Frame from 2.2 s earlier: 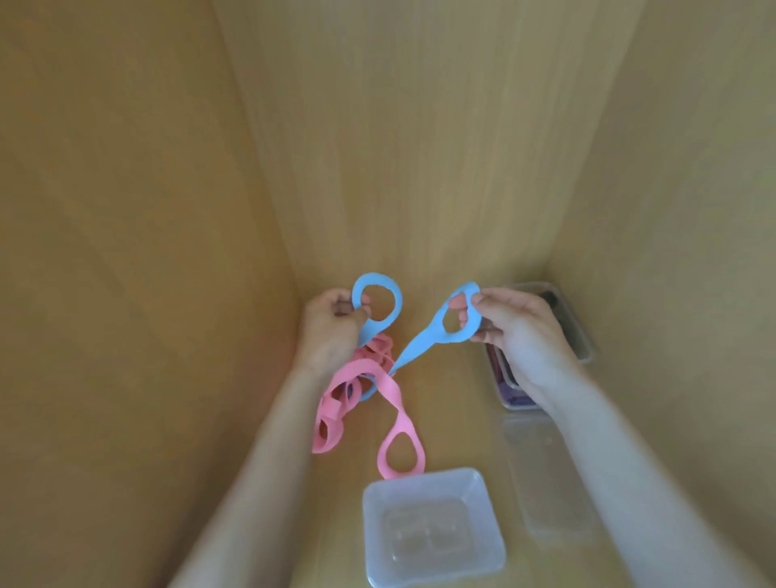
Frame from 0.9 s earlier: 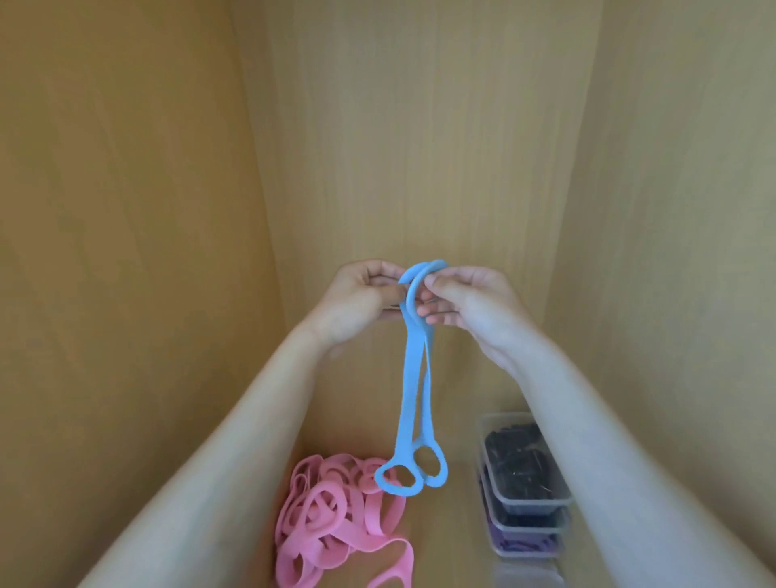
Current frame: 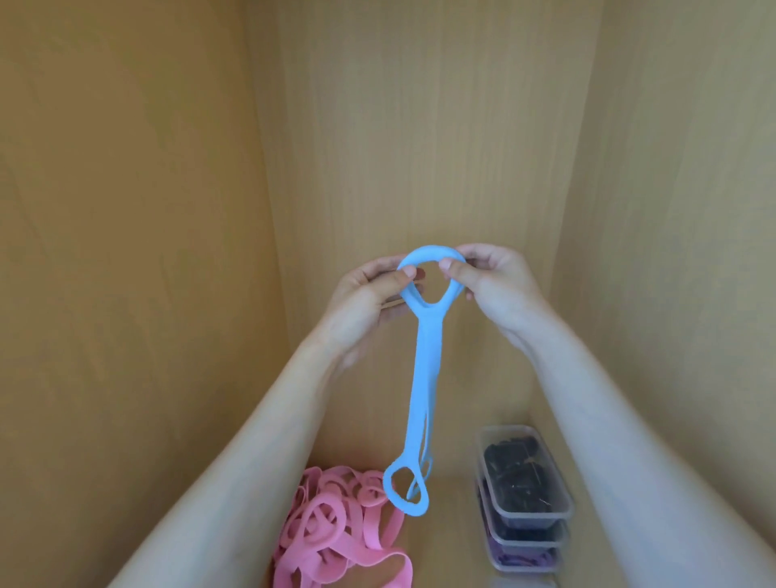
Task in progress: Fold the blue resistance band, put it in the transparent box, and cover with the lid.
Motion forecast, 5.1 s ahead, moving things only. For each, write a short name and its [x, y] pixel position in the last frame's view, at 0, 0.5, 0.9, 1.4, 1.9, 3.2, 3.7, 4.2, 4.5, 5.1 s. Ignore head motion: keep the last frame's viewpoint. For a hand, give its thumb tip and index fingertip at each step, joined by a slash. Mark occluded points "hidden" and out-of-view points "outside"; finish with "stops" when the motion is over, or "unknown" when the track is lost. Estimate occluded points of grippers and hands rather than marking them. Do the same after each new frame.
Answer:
blue resistance bands: [424, 376] [445, 338] [448, 332] [427, 342] [448, 361] [455, 397] [446, 488] [427, 504] [432, 509] [434, 526]
left hand: [410, 274]/[416, 268] [444, 442]/[438, 438] [422, 435]/[431, 416] [403, 441]/[425, 399] [453, 496]/[454, 463] unknown
right hand: [441, 262]/[438, 267] [450, 218]/[445, 224] [463, 215]/[457, 216] [436, 208]/[433, 210] [450, 216]/[448, 222] [532, 292]/[536, 301] [476, 411]/[480, 411] [436, 492]/[434, 483] [430, 516]/[425, 496] [466, 561]/[458, 560]

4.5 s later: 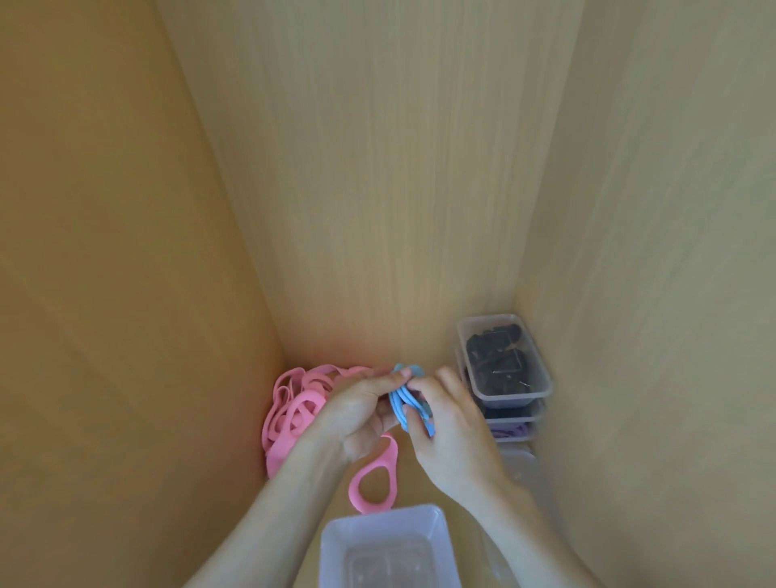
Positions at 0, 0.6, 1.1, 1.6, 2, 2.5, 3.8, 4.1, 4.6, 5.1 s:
blue resistance bands: [411, 400] [416, 413] [419, 428] [428, 446] [399, 428] [396, 436] [408, 434] [410, 451] [396, 472] [393, 494]
left hand: [409, 381]/[413, 378] [406, 389]/[418, 383] [417, 406]/[429, 408] [435, 449]/[430, 420] [398, 422]/[414, 410] [390, 415]/[388, 417] [391, 428]/[398, 419] [396, 439]/[392, 422] [383, 449]/[399, 456] [381, 466]/[402, 469]
right hand: [409, 406]/[404, 388] [447, 439]/[440, 439] [423, 436]/[404, 432] [417, 457]/[406, 447] [436, 471]/[418, 444] [420, 478]/[416, 423] [432, 460]/[426, 434] [418, 457]/[421, 438] [408, 474]/[396, 469] [405, 495]/[393, 486]

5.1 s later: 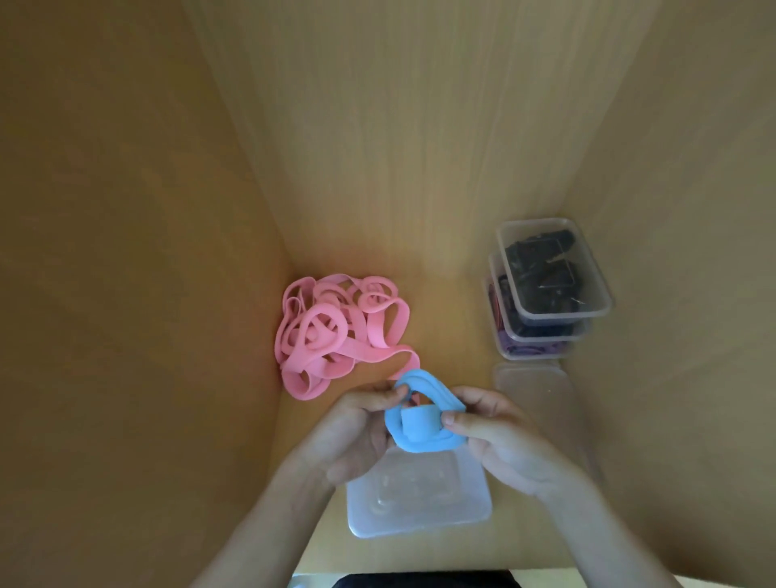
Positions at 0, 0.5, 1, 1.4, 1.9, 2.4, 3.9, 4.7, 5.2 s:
blue resistance bands: [424, 413] [417, 443] [408, 480] [418, 473] [422, 470] [430, 474] [424, 486] stops
transparent plastic box: [418, 486] [418, 486] [418, 486] [417, 470] [429, 468] [436, 471] [419, 483] [421, 476] [416, 476]
transparent plastic lid: [548, 416] [548, 416] [548, 416] [548, 416] [548, 416] [543, 423] [432, 461] [422, 472] [417, 472]
left hand: [412, 386]/[433, 387] [402, 441]/[395, 406] [391, 497]/[387, 473] [410, 492]/[404, 449] [424, 498]/[405, 448] [415, 488]/[412, 447] [375, 449]/[369, 431] [361, 469]/[371, 426] [397, 472]/[381, 416]
right hand: [440, 417]/[426, 406] [428, 437]/[429, 434] [426, 464]/[426, 451] [432, 453]/[434, 430] [502, 464]/[522, 455] [510, 470]/[535, 467] [485, 427]/[496, 428] [465, 443]/[450, 414] [434, 452]/[435, 403]

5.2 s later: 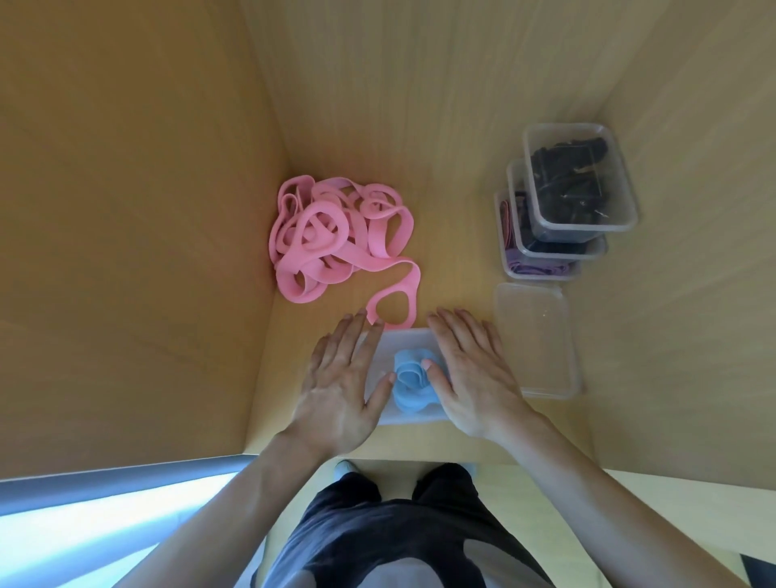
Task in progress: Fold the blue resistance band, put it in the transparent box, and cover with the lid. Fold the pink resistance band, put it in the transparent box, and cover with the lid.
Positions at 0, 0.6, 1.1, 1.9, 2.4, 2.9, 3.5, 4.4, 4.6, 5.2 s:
blue resistance bands: [416, 379] [416, 379] [426, 382] [435, 358] [435, 310] [493, 218] [603, 157] [612, 156] stops
transparent plastic box: [409, 377] [404, 376] [412, 367] [422, 341] [436, 298] [503, 196] [617, 133] [622, 117] stops
transparent plastic lid: [409, 376] [404, 376] [412, 365] [426, 325] [438, 276] [503, 190] [609, 135] [635, 135] stops
left hand: [391, 370]/[377, 320] [374, 368]/[381, 323] [367, 382]/[350, 332] [396, 356]/[379, 300] [382, 297]/[385, 271] [393, 254]/[398, 230] [380, 291]/[402, 276] [377, 355]/[362, 331] [365, 367]/[361, 344] [318, 362]/[314, 337]
right hand: [429, 355]/[433, 313] [399, 420]/[398, 329] [421, 378]/[417, 316] [420, 364]/[430, 291] unknown

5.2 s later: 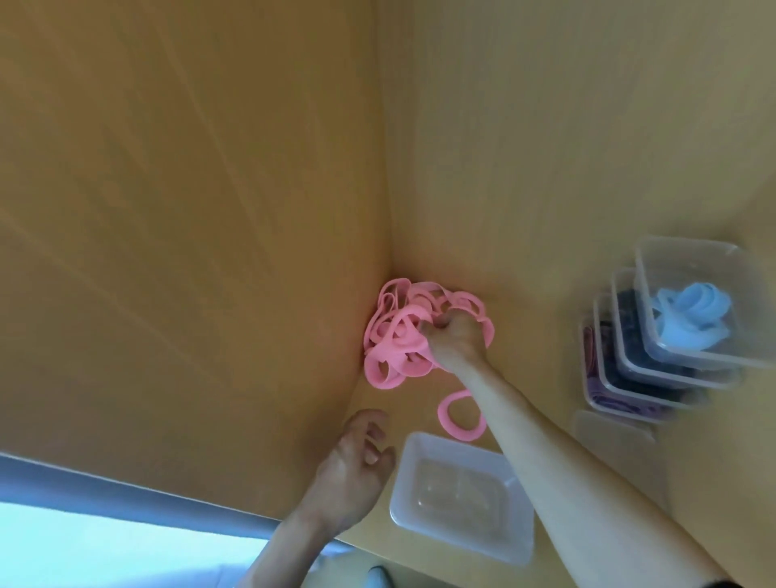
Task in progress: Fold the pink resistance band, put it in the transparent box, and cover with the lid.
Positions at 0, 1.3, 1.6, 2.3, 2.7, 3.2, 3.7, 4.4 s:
pink resistance band: [406, 336] [546, 162] [568, 205] [593, 294] [602, 266] [641, 246] [627, 219] [589, 214]
pink resistance band: hidden [409, 350] [416, 340] [462, 281] [511, 228] [547, 227] [550, 244] [552, 243]
left hand: [388, 451]/[389, 425] [467, 410]/[464, 385] [461, 381]/[454, 377] [533, 213]/[527, 202] [574, 97]/[571, 101] [668, 13]/[629, 90] [612, 51]/[634, 79] [622, 2]/[666, 2]
right hand: [419, 322]/[425, 338] [601, 77]/[607, 87] [622, 117]/[637, 124] [588, 192]/[592, 189] [607, 177]/[604, 130] [668, 111]/[672, 34] [649, 120]/[656, 35] [624, 53]/[633, 46]

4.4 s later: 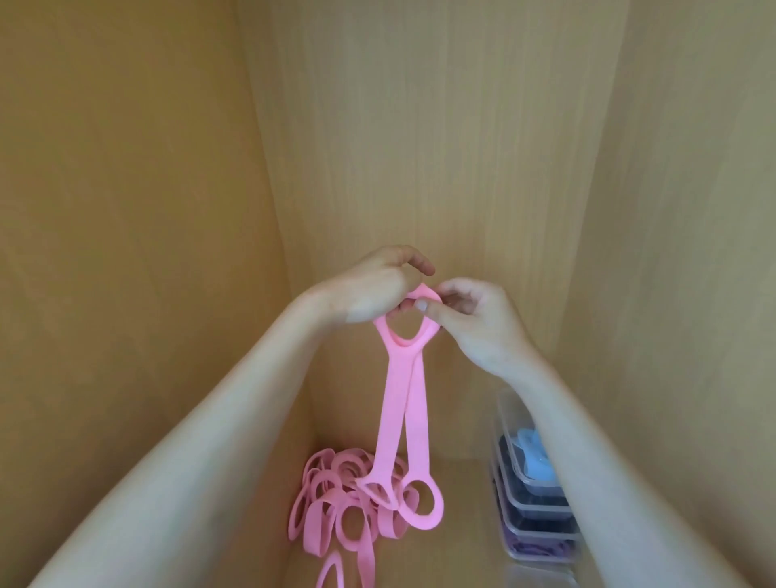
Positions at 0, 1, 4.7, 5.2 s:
pink resistance band: [394, 406] [410, 389] [409, 445] hidden
pink resistance band: [417, 410] [433, 394] [399, 447] hidden
left hand: [405, 282]/[431, 277] [413, 256]/[422, 247] [401, 423]/[409, 423] unknown
right hand: [415, 302]/[417, 301] [421, 271]/[426, 274] [403, 436]/[412, 434] unknown

